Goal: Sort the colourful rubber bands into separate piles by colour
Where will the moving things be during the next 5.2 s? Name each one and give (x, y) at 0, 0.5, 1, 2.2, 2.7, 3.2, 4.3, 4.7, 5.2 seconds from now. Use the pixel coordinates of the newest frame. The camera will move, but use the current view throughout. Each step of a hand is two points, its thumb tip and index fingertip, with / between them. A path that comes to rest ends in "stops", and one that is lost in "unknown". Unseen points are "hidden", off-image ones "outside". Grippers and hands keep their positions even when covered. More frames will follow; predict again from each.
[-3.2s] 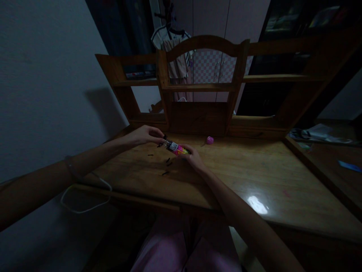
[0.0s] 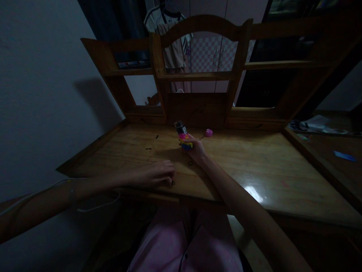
small bunch of black rubber bands: (172, 181) (183, 169) (191, 163) (167, 130) (172, 124) (171, 126) hidden hidden hidden
left hand: (173, 180)/(172, 183) (183, 169)/(184, 172) (189, 165)/(194, 166) (171, 130)/(170, 128) (170, 127)/(175, 125) (170, 125)/(172, 125) (174, 146)/(175, 145) (177, 155)/(178, 157) (151, 146)/(151, 147)
right hand: (185, 141)/(184, 136) (186, 141)/(185, 135) (189, 138)/(188, 133) (182, 145)/(179, 138) (182, 144)/(180, 136) (181, 146)/(176, 138) (187, 140)/(185, 134) stops

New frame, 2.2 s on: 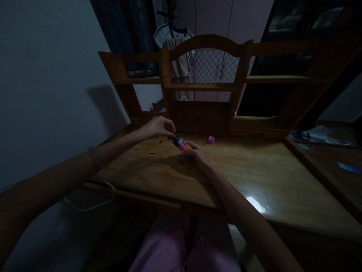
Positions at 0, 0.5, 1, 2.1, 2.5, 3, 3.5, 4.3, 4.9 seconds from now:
clear bottle of colourful rubber bands: (182, 145) (184, 143) (182, 144) (190, 141) (189, 141) (188, 142) (188, 142) (183, 145) (179, 148)
small bunch of black rubber bands: (172, 136) (177, 130) (176, 132) hidden hidden hidden hidden hidden hidden
black rubber band: (161, 141) (161, 141) (161, 141) (161, 141) (161, 141) (161, 141) (160, 141) (168, 134) (171, 138)
left hand: (175, 136)/(174, 134) (175, 134)/(179, 131) (175, 132)/(176, 131) (177, 152)/(178, 150) (180, 160)/(181, 162) (155, 151)/(155, 151) (159, 142)/(158, 141) (169, 134)/(167, 134) (170, 140)/(172, 138)

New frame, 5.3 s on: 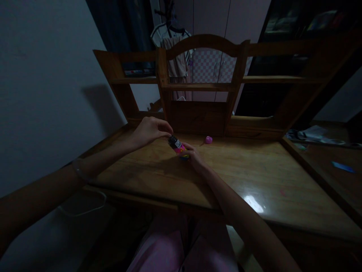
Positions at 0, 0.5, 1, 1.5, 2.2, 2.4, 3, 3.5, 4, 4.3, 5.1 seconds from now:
clear bottle of colourful rubber bands: (179, 147) (180, 148) (177, 151) (181, 146) (228, 137) (232, 138) (216, 143) (214, 145) stops
pink bottle cap: (209, 140) (209, 140) (209, 140) (209, 140) (208, 139) (212, 138) (200, 135) (200, 141) stops
left hand: (172, 135)/(172, 133) (169, 136)/(177, 136) (173, 131)/(179, 134) (170, 116)/(176, 130) (211, 146)/(209, 136) (214, 143)/(212, 139) (200, 137)/(201, 136) (200, 141)/(198, 147) (202, 146)/(205, 139) (202, 147)/(203, 142) (202, 148)/(202, 135)
right hand: (181, 153)/(176, 144) (181, 153)/(177, 144) (181, 157)/(174, 148) (182, 151)/(178, 143) (231, 139)/(227, 135) (234, 140)/(229, 138) (215, 150)/(216, 141) stops

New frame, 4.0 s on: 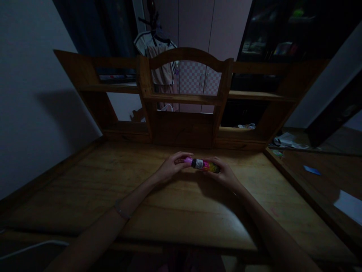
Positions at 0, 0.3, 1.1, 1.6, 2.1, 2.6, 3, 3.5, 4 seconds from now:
clear bottle of colourful rubber bands: (204, 165) (203, 165) (205, 164) (204, 165) (203, 168) (205, 166) (207, 168) (227, 167) (247, 165)
pink bottle cap: (188, 161) (188, 162) (190, 160) (190, 163) (189, 165) (191, 163) (192, 164) (221, 161) (242, 158)
left hand: (191, 165)/(193, 157) (191, 166)/(191, 160) (191, 167)/(191, 151) (190, 164)/(191, 162) (191, 163)/(191, 165) (193, 166)/(194, 161) (193, 167)/(195, 162) (189, 164)/(190, 151) (188, 166)/(191, 156)

